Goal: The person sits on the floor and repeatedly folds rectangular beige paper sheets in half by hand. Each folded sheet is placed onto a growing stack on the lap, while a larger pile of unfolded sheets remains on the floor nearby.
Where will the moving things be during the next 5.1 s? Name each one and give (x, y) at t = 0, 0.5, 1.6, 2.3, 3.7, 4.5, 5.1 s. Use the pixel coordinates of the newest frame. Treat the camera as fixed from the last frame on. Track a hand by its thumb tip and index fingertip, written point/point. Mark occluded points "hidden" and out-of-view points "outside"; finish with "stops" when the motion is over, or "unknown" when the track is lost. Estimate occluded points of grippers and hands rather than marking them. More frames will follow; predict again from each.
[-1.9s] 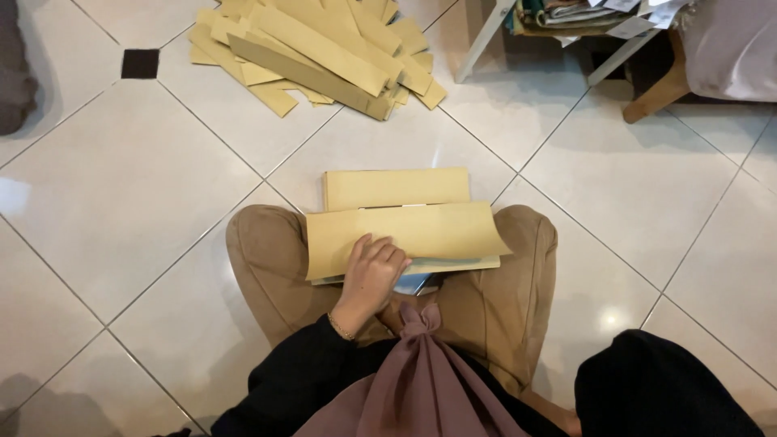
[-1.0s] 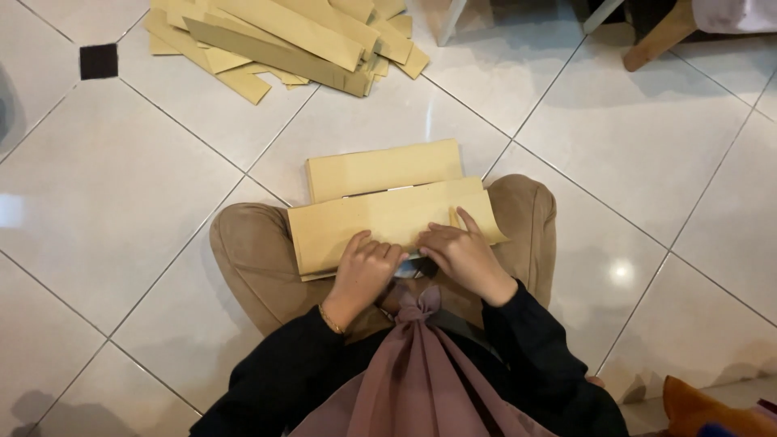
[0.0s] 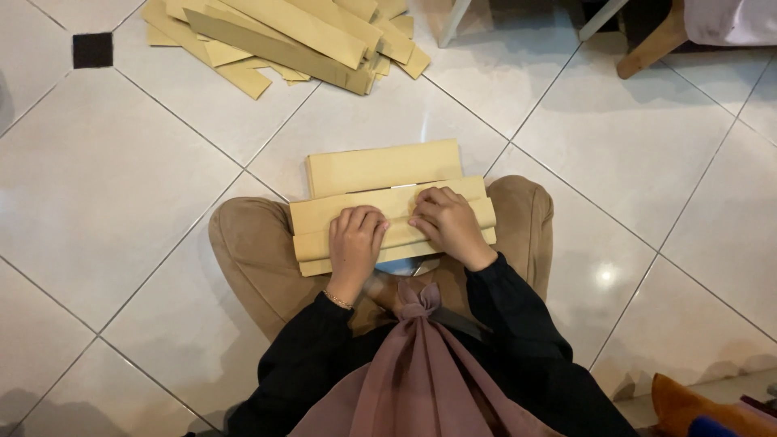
beige paper sheet: (395, 221) (393, 220) (395, 218) (393, 221) (384, 217) (413, 210) (430, 209)
left hand: (388, 222)/(383, 224) (382, 215)/(381, 215) (390, 223)/(385, 218) (387, 223)/(380, 217) (393, 236)/(396, 224) (395, 254)/(385, 222) (392, 258)/(378, 227)
right hand: (415, 221)/(417, 219) (410, 216)/(414, 213) (412, 216)/(411, 202) (427, 268)/(447, 227) (469, 215)/(479, 219) (505, 214)/(506, 214) (502, 213)/(515, 205)

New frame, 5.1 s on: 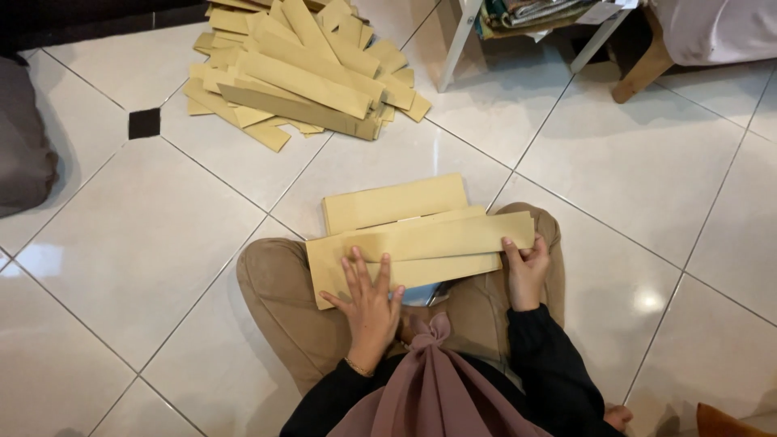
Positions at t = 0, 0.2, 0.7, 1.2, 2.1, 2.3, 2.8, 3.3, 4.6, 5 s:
beige paper sheet: (435, 237) (440, 238) (440, 239) (442, 237) (438, 248) (418, 236) (480, 246) (491, 232) (582, 230) (568, 230)
left hand: (402, 285)/(387, 256) (403, 285)/(388, 252) (382, 282)/(374, 256) (385, 280)/(374, 251) (385, 274)/(408, 249) (399, 255)/(397, 226) (442, 286)/(442, 260) (447, 294)/(440, 280) (436, 313)/(432, 300) (429, 306)/(428, 300)
right hand: (505, 236)/(518, 228) (510, 239)/(521, 229) (510, 239)/(522, 231) (513, 238)/(526, 229) (461, 334)/(471, 336) (426, 343)/(422, 342) (471, 272)/(470, 254) (485, 257)/(484, 256) (529, 250)/(528, 254) (525, 250)/(523, 253)

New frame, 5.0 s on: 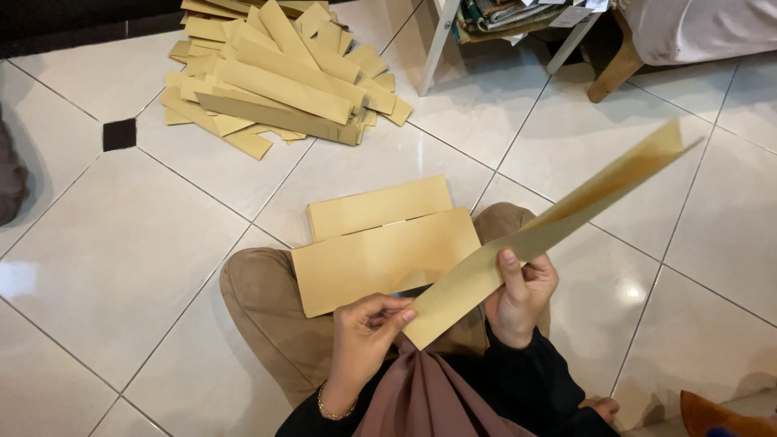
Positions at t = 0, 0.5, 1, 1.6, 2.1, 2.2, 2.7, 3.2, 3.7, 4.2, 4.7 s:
beige paper sheet: (546, 231) (463, 230) (417, 233) (416, 234) (417, 244) (417, 243) (416, 245) (417, 246) stops
left hand: (415, 312)/(413, 305) (388, 288)/(389, 283) (363, 268)/(364, 265) (358, 269)/(362, 269) (357, 271)/(360, 270) (355, 270)/(359, 270) (355, 266)/(358, 264) (356, 267)/(358, 266) (354, 267)/(359, 267) (354, 268)/(356, 269) (354, 271)/(358, 274)
right hand: (507, 252)/(505, 255) (433, 263)/(433, 270) (389, 300)/(379, 276) (392, 290)/(385, 266) (403, 247)/(405, 236) (403, 246)/(406, 236) (403, 244)/(406, 236) (410, 241)/(412, 237) (410, 240)/(413, 236) (411, 239)/(413, 237) (407, 240)/(405, 228)

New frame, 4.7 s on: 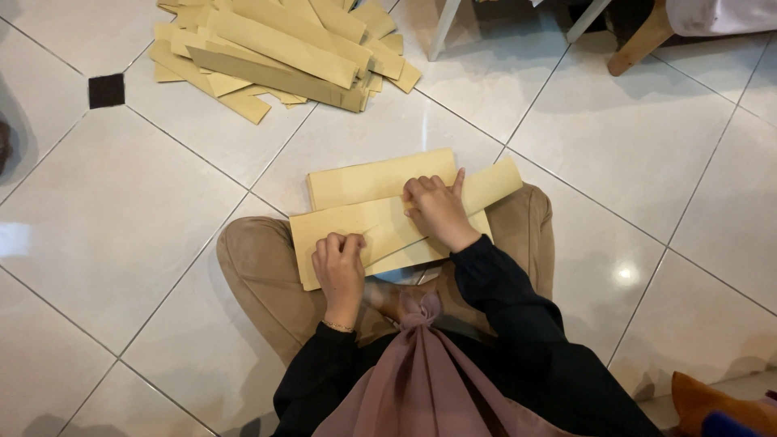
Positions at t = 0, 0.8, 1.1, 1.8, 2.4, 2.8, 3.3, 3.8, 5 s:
beige paper sheet: (427, 218) (431, 214) (432, 215) (431, 217) (432, 217) (431, 217) (410, 222) (404, 222) (398, 227)
left hand: (355, 246)/(359, 248) (357, 246)/(364, 249) (366, 252)/(364, 239) (372, 259)/(359, 239) (355, 269)/(335, 248) (367, 259)/(358, 273) (349, 269)/(350, 276) (356, 262)/(359, 254) (381, 258)/(394, 240)
right hand: (411, 215)/(409, 202) (378, 255)/(396, 222) (376, 254)/(396, 221) (382, 254)/(396, 223) (381, 253)/(395, 223) (383, 254)/(397, 223) (370, 258)/(372, 228) (368, 261)/(367, 228) (388, 294)/(390, 246)

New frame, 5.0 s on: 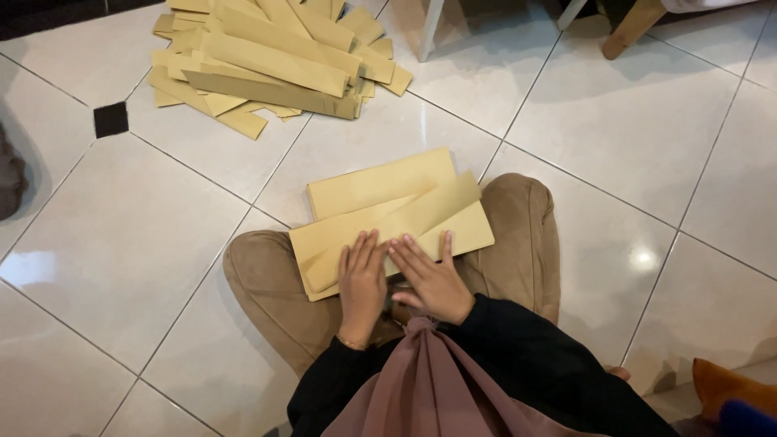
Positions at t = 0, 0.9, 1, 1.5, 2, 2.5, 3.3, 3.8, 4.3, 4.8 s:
beige paper sheet: (393, 232) (378, 246) (378, 246) (380, 244) (387, 186) (320, 40) (284, 72) stops
beige paper sheet: (367, 221) (367, 221) (367, 221) (367, 221) (367, 221) (367, 221) (364, 252) (373, 242) stops
left hand: (379, 263)/(391, 245) (365, 264)/(367, 262) (366, 264)/(368, 263) (367, 266)/(369, 264) (322, 276)/(307, 252) (287, 283)/(294, 269) (383, 280)/(376, 257) (383, 264)/(378, 263) (385, 253)/(377, 255) (377, 238)/(372, 242)
right hand: (389, 299)/(387, 251) (405, 281)/(421, 225) (401, 286)/(416, 230) (468, 218)/(481, 198) (479, 182)/(491, 176) (387, 82)/(396, 70) (419, 270)/(406, 239) (422, 255)/(428, 251) (422, 249)/(424, 244) (415, 233)/(417, 228)

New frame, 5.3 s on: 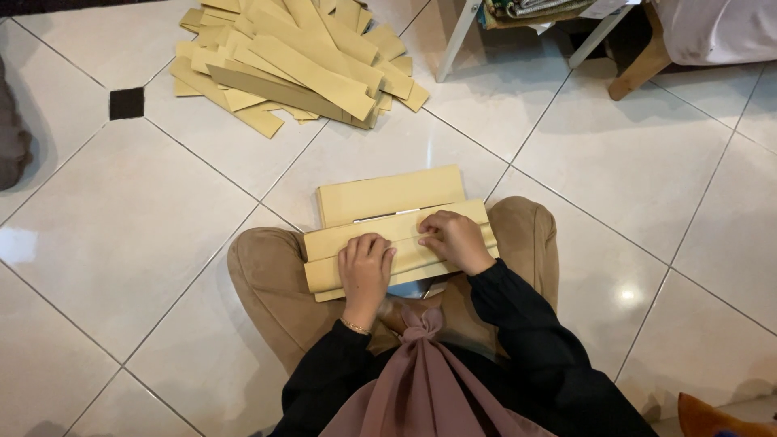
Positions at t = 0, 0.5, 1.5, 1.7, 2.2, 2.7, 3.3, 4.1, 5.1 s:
beige paper sheet: (399, 244) (401, 246) (391, 249) (386, 252) (380, 253) (367, 261) (364, 265) (373, 257) (436, 237)
left hand: (393, 249)/(388, 247) (392, 250)/(387, 250) (378, 247)/(372, 248) (372, 246)/(365, 249) (370, 246)/(363, 250) (363, 254)/(356, 256) (356, 257)/(350, 257) (367, 252)/(361, 251) (452, 279)/(439, 241)
right hand: (424, 244)/(422, 235) (390, 293)/(389, 260) (399, 297)/(405, 261) (387, 309)/(384, 267) (422, 285)/(441, 237) (402, 301)/(410, 253) (424, 286)/(444, 240) (461, 245)/(479, 216) (518, 233)/(518, 229)

